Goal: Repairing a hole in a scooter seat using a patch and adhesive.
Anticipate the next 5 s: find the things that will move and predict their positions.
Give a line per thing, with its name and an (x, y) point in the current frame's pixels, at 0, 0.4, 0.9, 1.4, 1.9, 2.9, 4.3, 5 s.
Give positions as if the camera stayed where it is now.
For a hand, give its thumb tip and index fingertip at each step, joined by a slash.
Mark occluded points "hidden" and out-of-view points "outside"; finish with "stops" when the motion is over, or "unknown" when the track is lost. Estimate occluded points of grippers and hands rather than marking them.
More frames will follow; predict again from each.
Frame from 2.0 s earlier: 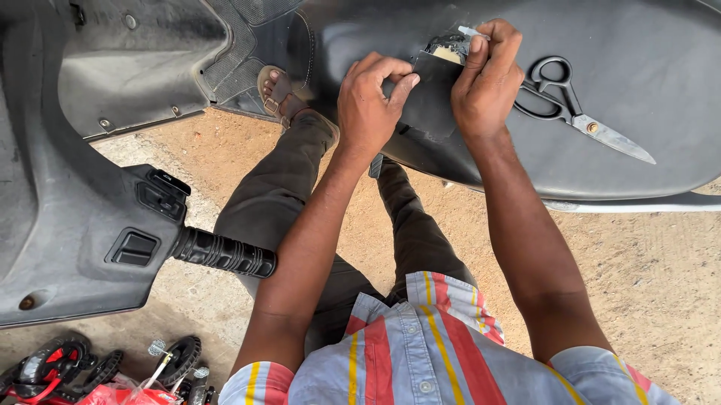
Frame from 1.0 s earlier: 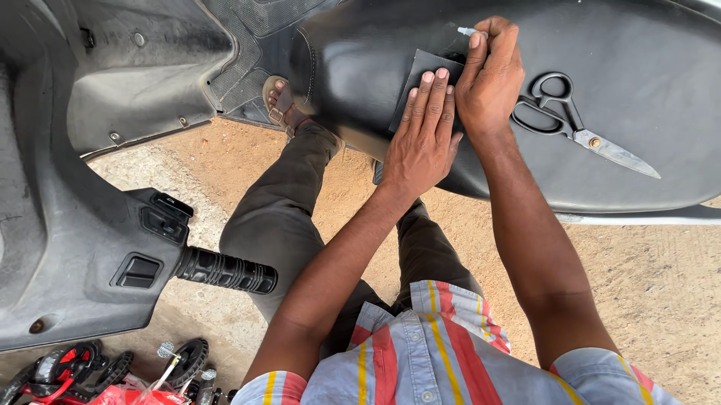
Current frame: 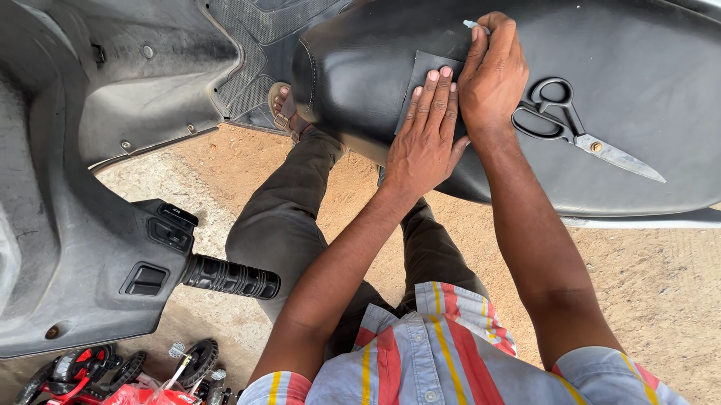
small white glue tube: (474, 26) (537, 32) (563, 54) (589, 86) (649, 153) (634, 185) (609, 214) (596, 196)
left hand: (472, 136)/(451, 84) (475, 148)/(454, 83) (482, 126)/(461, 61) (482, 141)/(465, 68) (477, 149)/(458, 67) (434, 105)/(439, 57) (427, 107)/(412, 46) (449, 144)/(431, 87)
right hand: (481, 25)/(486, 23) (551, 32)/(538, 39) (579, 61)/(560, 69) (605, 90)/(588, 93) (654, 154)/(646, 155) (644, 187)/(638, 188) (619, 221)/(610, 217) (605, 201)/(599, 196)

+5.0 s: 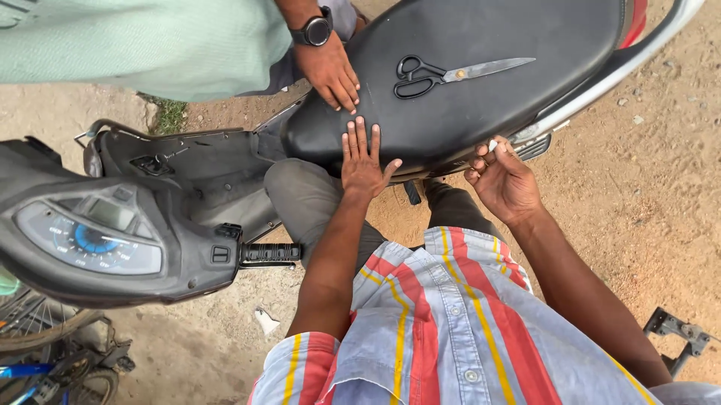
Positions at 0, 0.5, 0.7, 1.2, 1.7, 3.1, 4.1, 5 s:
small white glue tube: (492, 145) (479, 143) (452, 151) (406, 165) (347, 196) (313, 171) (308, 168) (309, 182)
left hand: (400, 157)/(373, 123) (445, 201)/(429, 177) (447, 222)/(434, 205) (313, 208)/(341, 184) (353, 193)/(359, 178) (313, 171)/(309, 173) (309, 169)/(307, 175) (310, 181)/(307, 184)
right hand: (500, 145)/(496, 144) (487, 141)/(484, 141) (462, 146)/(461, 147) (410, 162)/(409, 162) (358, 192)/(360, 190) (397, 124)/(427, 72) (405, 126)/(414, 77) (367, 85)/(372, 52)

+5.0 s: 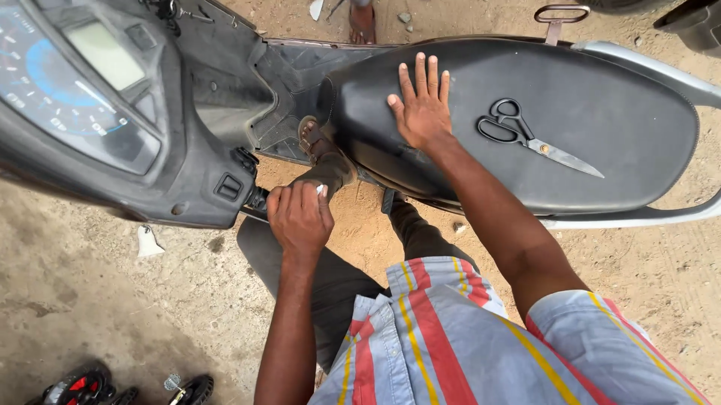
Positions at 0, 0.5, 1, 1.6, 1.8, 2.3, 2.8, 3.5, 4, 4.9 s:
small white glue tube: (320, 189) (324, 187) (323, 184) (345, 235) (274, 274) (248, 315) (214, 359) (244, 382) (465, 190) hidden
left hand: (323, 188)/(316, 190) (326, 183)/(320, 184) (326, 181)/(319, 184) (353, 238)/(367, 243) (285, 274)/(301, 278) (256, 317)/(269, 305) (214, 368)/(228, 337) outside/(248, 348) (228, 348)/(204, 336) (270, 239)/(256, 239)
right hand: (394, 97)/(406, 65) (395, 83)/(406, 47) (529, 90)/(493, 78) (472, 187)/(443, 219) (455, 211)/(465, 216) (452, 235)/(460, 225) (410, 256)/(412, 239) (265, 376)/(264, 365) (485, 214)/(489, 185) (478, 241)/(485, 222)

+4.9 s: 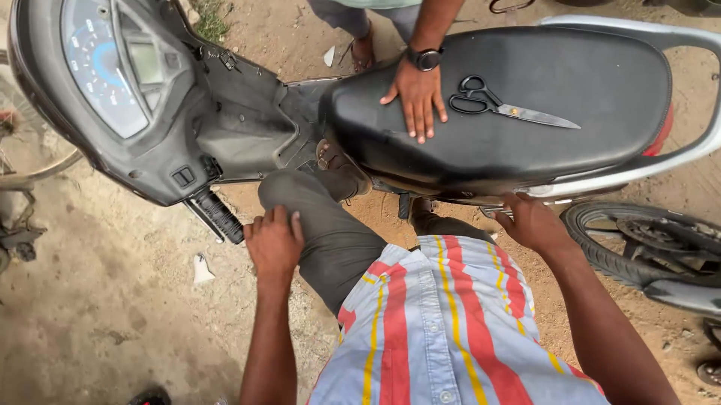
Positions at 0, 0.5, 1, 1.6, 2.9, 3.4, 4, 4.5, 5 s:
black-handled scissors: (506, 110) (506, 110) (506, 110) (506, 110) (430, 207) (405, 220) (429, 142) (363, 242) (331, 257)
colorful glue packet: hidden hidden (288, 28) (360, 156) (393, 223) hidden hidden (350, 219) (349, 211)
left hand: (295, 213)/(282, 214) (236, 217)/(208, 209) (265, 228)/(217, 230) (342, 168)/(329, 139) (393, 178)/(411, 193) (407, 234)/(407, 237) (395, 225)/(400, 220) (312, 245)/(283, 235) (314, 229)/(314, 212)
right hand: (495, 216)/(501, 200) (361, 131)/(358, 132) (255, 10)/outside (360, 151)/(346, 134) (446, 226)/(410, 200) (420, 243)/(420, 234) (452, 154)/(450, 143) (413, 271)/(388, 222) (385, 310)/(372, 235)

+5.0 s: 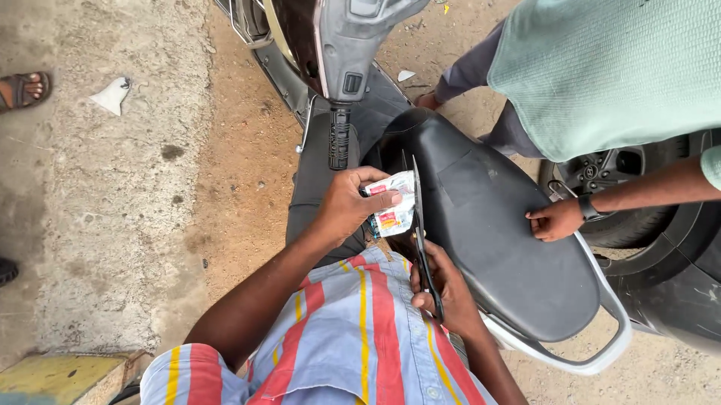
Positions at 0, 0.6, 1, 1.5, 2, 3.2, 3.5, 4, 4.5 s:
black-handled scissors: (419, 234) (417, 238) (420, 231) (504, 238) (511, 222) hidden hidden hidden hidden
colorful glue packet: (391, 205) (370, 209) (369, 219) (356, 231) (310, 259) (336, 219) (351, 234) (358, 232) (381, 230)
left hand: (398, 199)/(396, 185) (385, 183)/(392, 183) (397, 194)/(398, 197) (373, 191)/(388, 192) (354, 203)/(369, 200) (346, 202)/(335, 207) (369, 213)/(364, 213) (368, 218)/(363, 211) (384, 225)/(375, 226)
right hand: (410, 306)/(413, 240) (400, 305)/(414, 246) (410, 299)/(414, 235) (482, 269)/(514, 244) (486, 243)/(499, 228) (383, 182)/(372, 181) (395, 187)/(381, 188) (405, 195)/(393, 189) (438, 94)/(435, 81)

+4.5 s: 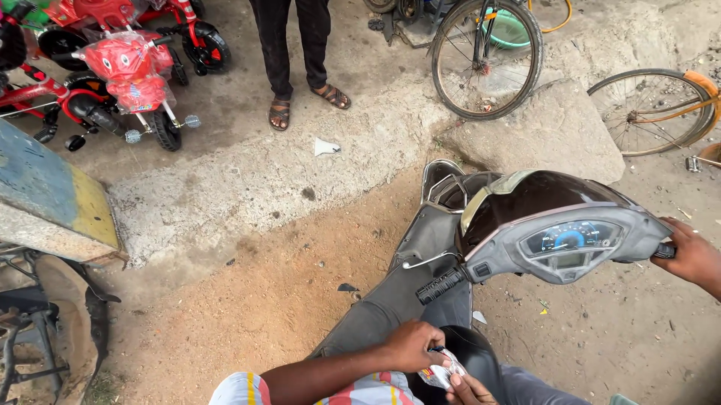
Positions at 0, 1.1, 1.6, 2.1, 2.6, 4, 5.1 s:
colorful glue packet: (443, 369) (631, 329) (631, 329) (631, 329) (631, 329) hidden hidden
small white glue tube: hidden (505, 370) (502, 327) (492, 307) (493, 311) (500, 314) (509, 348)
left hand: (448, 369)/(437, 360) (501, 374)/(505, 372) (496, 328)/(502, 326) (486, 313)/(492, 312) (482, 316)/(492, 307) (491, 314)/(497, 318) (505, 346)/(508, 346)
right hand: (538, 334)/(542, 325) (543, 360)/(553, 342) (514, 360)/(546, 333) (502, 338)/(543, 309) (504, 325)/(508, 310) (512, 320)/(516, 303) (522, 364)/(525, 352)

